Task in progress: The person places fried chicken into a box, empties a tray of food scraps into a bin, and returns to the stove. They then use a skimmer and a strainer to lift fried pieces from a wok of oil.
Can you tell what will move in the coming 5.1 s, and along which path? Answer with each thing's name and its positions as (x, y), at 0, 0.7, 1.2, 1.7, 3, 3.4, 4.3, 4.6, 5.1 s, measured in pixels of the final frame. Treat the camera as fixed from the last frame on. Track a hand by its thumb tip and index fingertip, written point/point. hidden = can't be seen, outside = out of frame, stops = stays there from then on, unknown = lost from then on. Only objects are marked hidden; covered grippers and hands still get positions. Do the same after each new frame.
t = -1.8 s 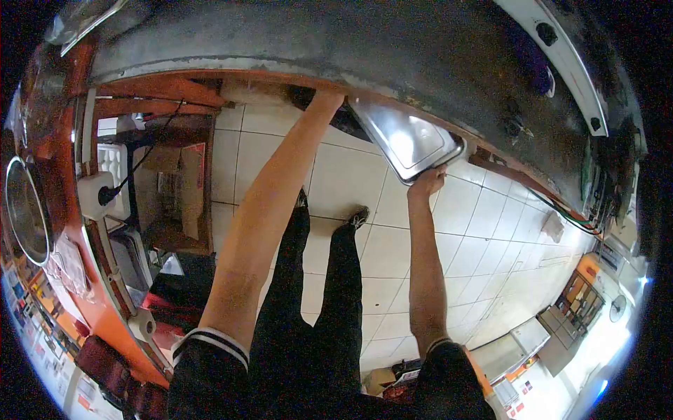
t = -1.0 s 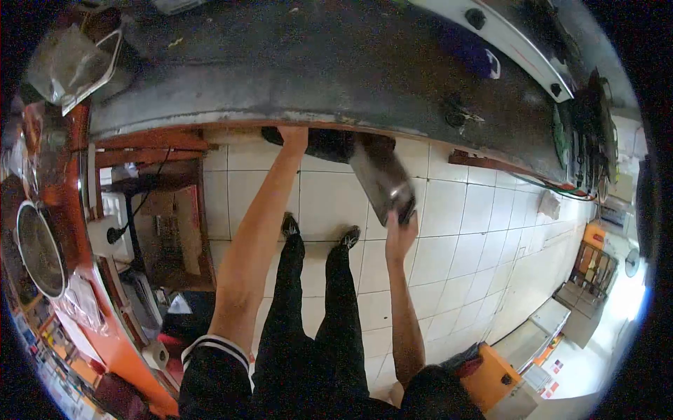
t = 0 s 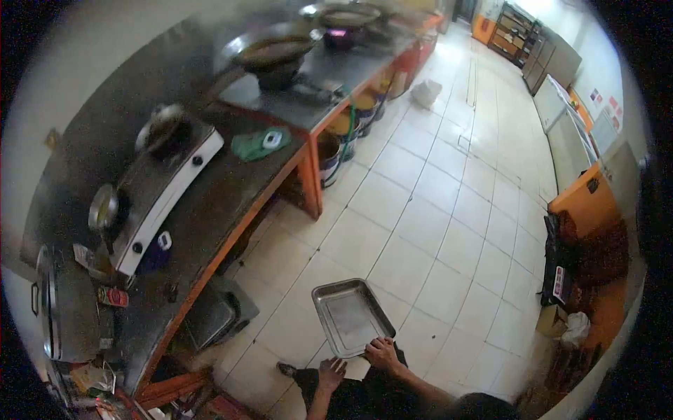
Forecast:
rectangular steel tray: (352, 316) (430, 145) (371, 83) (348, 77) (361, 52) stops
small round mesh skimmer: hidden hidden (378, 30) (378, 30) (402, 19) (386, 30) (378, 35) stops
left hand: (324, 358)/(336, 356) (412, 166)/(404, 170) (371, 89)/(361, 97) (353, 79)/(345, 87) (420, 38)/(422, 41) (420, 38)/(421, 41) (416, 39)/(417, 41) stops
right hand: (367, 354)/(365, 347) (442, 187)/(441, 181) (473, 135)/(476, 133) (445, 59)/(445, 58) (423, 22)/(419, 20) (408, 26)/(406, 27) (408, 31)/(409, 33) (407, 24)/(408, 25) (413, 26)/(413, 26)

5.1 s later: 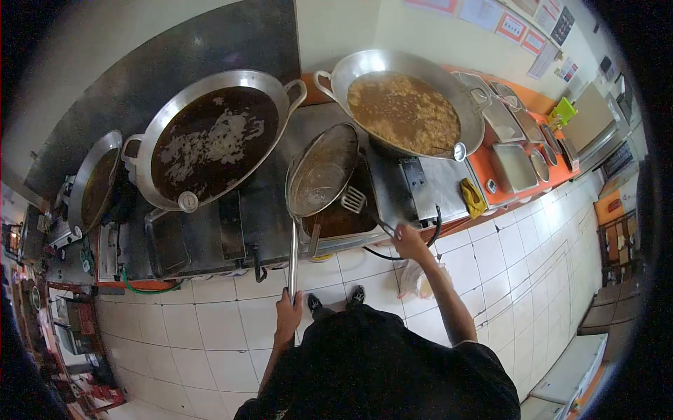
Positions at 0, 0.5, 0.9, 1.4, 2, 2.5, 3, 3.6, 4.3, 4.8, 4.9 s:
large long-handled mesh strainer: (322, 171) (322, 169) (317, 174) (312, 171) (311, 164) (307, 166) (312, 165) (312, 166) (308, 165) (313, 166) (313, 165)
slotted metal spatula: (356, 203) (356, 191) (360, 125) (339, 136) (345, 156) (317, 180) (334, 155) (329, 171) (343, 142) (354, 133) (339, 153)
left hand: (300, 292)/(293, 295) (302, 294)/(295, 296) (300, 296)/(293, 300) (304, 295)/(295, 296) (307, 298)/(302, 301) (308, 302)/(306, 307) stops
right hand: (394, 235)/(399, 232) (379, 261)/(381, 257) (386, 233)/(388, 234) (380, 228)/(383, 223) (371, 228)/(372, 207) (373, 241)/(370, 218) (378, 236)/(376, 214) (376, 230)/(373, 212) (379, 225)/(376, 202) (381, 219)/(380, 198) (377, 223)/(375, 203)

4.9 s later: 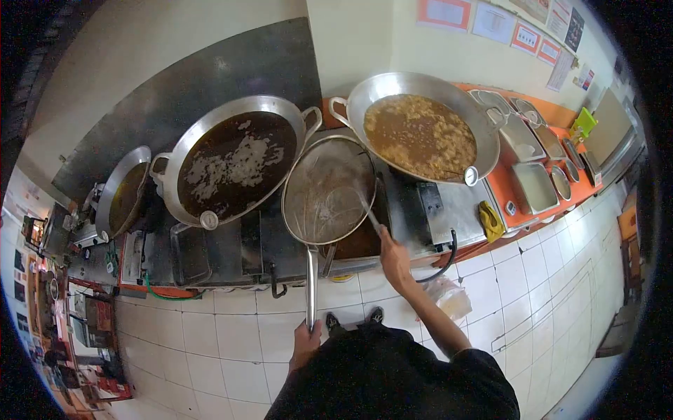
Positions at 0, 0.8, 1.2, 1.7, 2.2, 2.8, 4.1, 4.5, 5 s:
large long-handled mesh strainer: (329, 190) (324, 185) (327, 189) (330, 188) (330, 194) (330, 198) (303, 193) (293, 141) (404, 81)
slotted metal spatula: (349, 181) (341, 221) (343, 223) (343, 229) (338, 226) (372, 185) (351, 215) (343, 211) (343, 211)
left hand: (319, 321)/(316, 328) (311, 316)/(306, 320) (312, 316)/(308, 319) (317, 316)/(313, 319) (314, 320)/(309, 320) (313, 319)/(309, 323) (294, 330)/(293, 335) (300, 318)/(298, 323) (357, 273)/(354, 275)
right hand: (386, 248)/(384, 229) (406, 269)/(396, 249) (399, 283)/(394, 267) (385, 287)/(382, 279) (384, 281)/(380, 274) (398, 275)/(395, 275) (373, 257)/(379, 265) (300, 310)/(299, 295) (446, 198)/(454, 191)

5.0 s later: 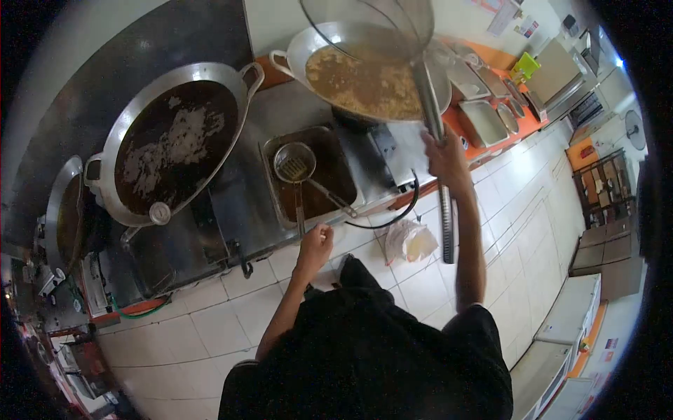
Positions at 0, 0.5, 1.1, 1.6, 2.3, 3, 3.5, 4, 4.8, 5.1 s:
large long-handled mesh strainer: (368, 19) (418, 30) (395, 32) (412, 36) (405, 36) (418, 45) (425, 45) (430, 38) (433, 41) (441, 51)
slotted metal spatula: (297, 169) (297, 169) (297, 169) (295, 173) (317, 184) (334, 120) (378, 115) (367, 69) (374, 86) (365, 75)
left hand: (335, 229)/(332, 232) (308, 221)/(292, 215) (304, 208)/(299, 217) (342, 203)/(330, 212) (332, 192)/(323, 203) (347, 101)/(325, 98) (400, 65)/(384, 58) (395, 35)/(382, 25) (392, 58)/(383, 55) (383, 45)/(370, 41)
right hand: (424, 133)/(429, 126) (473, 83)/(477, 72) (452, 69)/(450, 67) (472, 68)/(469, 62) (466, 68)/(461, 61) (477, 74)/(477, 74) (476, 71)/(476, 70) (481, 64)/(478, 59) (479, 71)/(476, 69) (484, 74)/(483, 76)

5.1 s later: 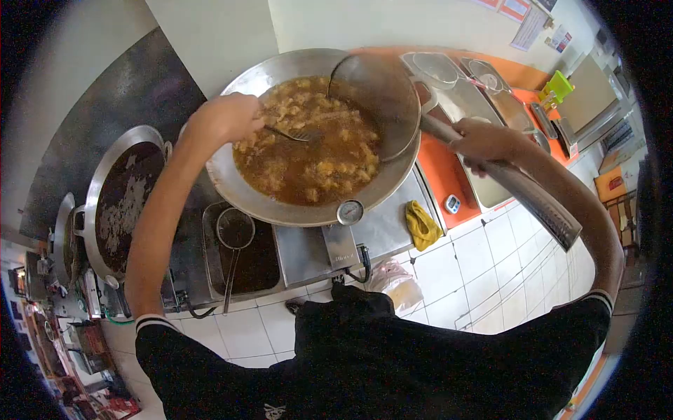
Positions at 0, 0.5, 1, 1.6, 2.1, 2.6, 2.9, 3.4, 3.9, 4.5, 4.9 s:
large long-handled mesh strainer: (374, 107) (351, 120) (343, 102) (327, 80) (318, 70) (340, 86) (348, 110) (336, 131) (337, 134) (319, 103) (299, 103)
slotted metal spatula: (296, 136) (283, 191) (280, 185) (255, 144) (289, 144) (329, 147) (291, 141) (296, 197) (268, 169) (255, 191) (247, 163)
left hand: (256, 127)/(243, 122) (219, 188)/(219, 180) (247, 180)/(243, 178) (213, 145)/(211, 143) (240, 143)/(236, 139) (300, 143)/(298, 138) (247, 136)/(245, 135) (238, 193)/(237, 186) (231, 169)/(231, 166) (197, 174)/(195, 173) (204, 153)/(203, 151)
right hand: (452, 147)/(456, 146) (423, 158)/(428, 162) (410, 146)/(410, 147) (401, 128)/(396, 115) (420, 129)/(410, 90) (432, 143)/(424, 116) (429, 161)/(419, 145) (409, 171)/(407, 172) (382, 167)/(381, 182) (392, 137)/(382, 134) (388, 142)/(375, 129)

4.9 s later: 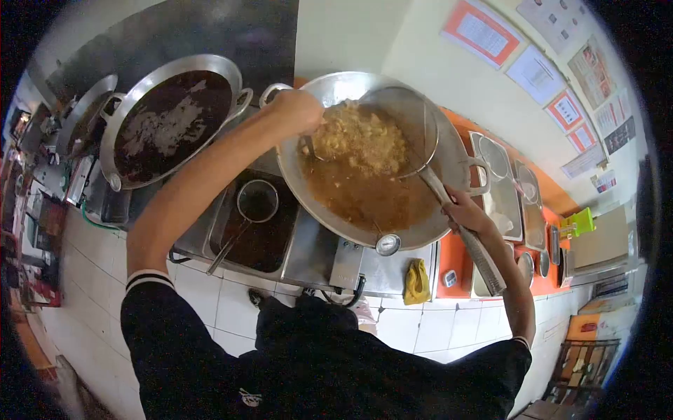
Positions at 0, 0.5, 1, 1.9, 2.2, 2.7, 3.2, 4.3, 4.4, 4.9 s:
large long-handled mesh strainer: (394, 132) (378, 152) (364, 143) (405, 151) (375, 144) (377, 144) (366, 160) (353, 142) (350, 139) (345, 140)
slotted metal spatula: (318, 153) (308, 142) hidden hidden (343, 108) (368, 130) (328, 129) (295, 107) (270, 130) (240, 239)
left hand: (302, 124)/(299, 122) (294, 108)/(297, 102) (314, 103)/(315, 100) (313, 99)/(311, 103) (335, 90)/(331, 93) (328, 99)/(323, 87) (278, 110)/(269, 102) (215, 162)/(208, 158) (194, 202)/(189, 198) (207, 276)/(201, 273)
right hand: (447, 206)/(440, 189) (429, 215)/(422, 214) (414, 212)/(411, 210) (452, 215)/(445, 211) (421, 210)/(416, 208) (455, 203)/(445, 193) (450, 225)/(437, 211) (351, 206)/(347, 205) (361, 198)/(349, 189) (356, 181)/(357, 187)

